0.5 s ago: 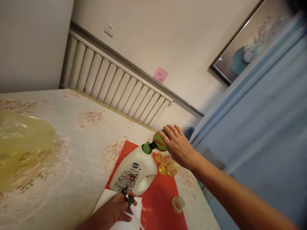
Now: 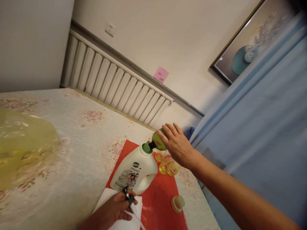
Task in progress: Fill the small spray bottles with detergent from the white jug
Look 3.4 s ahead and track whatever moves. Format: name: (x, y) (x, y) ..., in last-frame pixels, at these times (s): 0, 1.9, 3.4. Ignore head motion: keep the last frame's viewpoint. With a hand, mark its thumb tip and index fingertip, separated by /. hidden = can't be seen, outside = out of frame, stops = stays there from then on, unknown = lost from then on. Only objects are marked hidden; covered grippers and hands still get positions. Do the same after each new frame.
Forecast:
dark green round bottle: (159, 141) hidden (177, 227)
black pump head with tube: (129, 197) (120, 187) (149, 194)
left hand: (131, 200)/(134, 195) (135, 194)/(134, 189) (174, 218)/(170, 194)

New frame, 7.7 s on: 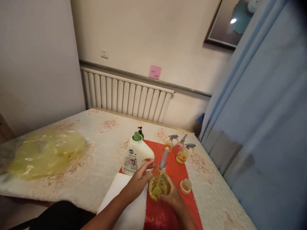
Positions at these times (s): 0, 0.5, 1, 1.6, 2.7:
ribbed yellow spray bottle: (158, 186) (155, 205) (158, 207) (158, 204) (155, 201)
gray spray head with pink collar: (164, 160) (158, 174) (161, 176) (159, 174) (146, 155)
left hand: (152, 172)/(154, 163) (166, 190)/(163, 180) (168, 192)/(167, 178) (165, 185)/(166, 180) (153, 165)/(153, 164)
right hand: (157, 196)/(158, 172) (154, 222)/(152, 189) (155, 222)/(154, 188) (153, 219)/(155, 184) (152, 218)/(152, 186)

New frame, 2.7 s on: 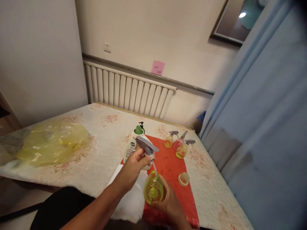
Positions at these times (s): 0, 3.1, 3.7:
ribbed yellow spray bottle: (154, 189) (153, 130) (153, 128)
gray spray head with pink collar: (147, 146) (118, 160) (118, 160)
left hand: (153, 155)/(154, 154) (123, 165)/(129, 157) (121, 162)/(128, 160)
right hand: (151, 203)/(152, 176) (159, 135)/(153, 124) (162, 131)/(153, 121)

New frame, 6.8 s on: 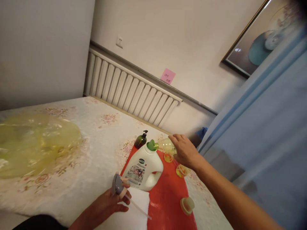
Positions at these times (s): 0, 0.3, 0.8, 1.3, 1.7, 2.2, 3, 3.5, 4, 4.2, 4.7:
ribbed yellow spray bottle: (168, 146) (169, 155) (168, 192) (170, 197) (167, 202) (166, 212) (164, 216) (165, 219) stops
gray spray head with pink collar: (118, 185) (117, 175) (116, 147) (121, 147) (132, 158) (142, 173) (145, 169) (147, 172) stops
left hand: (123, 192)/(128, 187) (127, 185)/(131, 180) (147, 164)/(145, 157) (158, 169)/(154, 160) (165, 182)/(162, 172) (174, 198)/(173, 188) (177, 194)/(171, 184) (173, 198)/(173, 183) (173, 197)/(171, 181) (172, 195)/(172, 182) (175, 196)/(173, 182)
right hand: (178, 151)/(169, 137) (174, 163)/(171, 146) (171, 204)/(173, 180) (171, 209)/(175, 185) (168, 214)/(171, 188) outside/(166, 194) outside/(164, 199) outside/(164, 199) outside/(164, 198) outside/(164, 199) outside/(164, 200)

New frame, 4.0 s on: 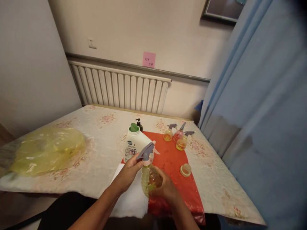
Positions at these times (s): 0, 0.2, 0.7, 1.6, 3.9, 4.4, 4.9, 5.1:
ribbed yellow spray bottle: (151, 181) (151, 181) (151, 181) (157, 171) (147, 128) stops
gray spray head with pink collar: (146, 152) (147, 151) (145, 152) (149, 148) (148, 119) stops
round pale yellow spray bottle: (167, 135) (167, 135) (167, 135) (167, 135) (168, 135) (166, 131) (166, 131) (166, 142)
gray spray head with white collar: (172, 127) (172, 127) (172, 127) (172, 127) (172, 127) (169, 123) (171, 117) (169, 126)
right hand: (148, 194)/(148, 166) (148, 194)/(148, 166) (149, 192)/(148, 167) (152, 181)/(155, 160) (164, 135)/(171, 134) (165, 129)/(168, 128) (163, 130)/(169, 126) (163, 144)/(168, 135)

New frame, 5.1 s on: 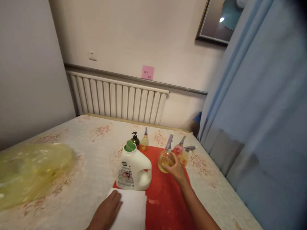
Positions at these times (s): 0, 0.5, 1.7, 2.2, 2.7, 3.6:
round pale yellow spray bottle: (166, 161) outside outside outside outside outside
gray spray head with white collar: (169, 142) (159, 198) (156, 229) (155, 229) outside (124, 198)
left hand: (122, 199)/(122, 203) (155, 199)/(158, 178) (156, 209)/(161, 205) (160, 215)/(162, 208) (157, 212)/(161, 211) (141, 182)/(147, 177)
right hand: (164, 164)/(169, 152) outside/(152, 193) outside/(150, 205) outside/(150, 204) outside/(150, 208) outside/(145, 204)

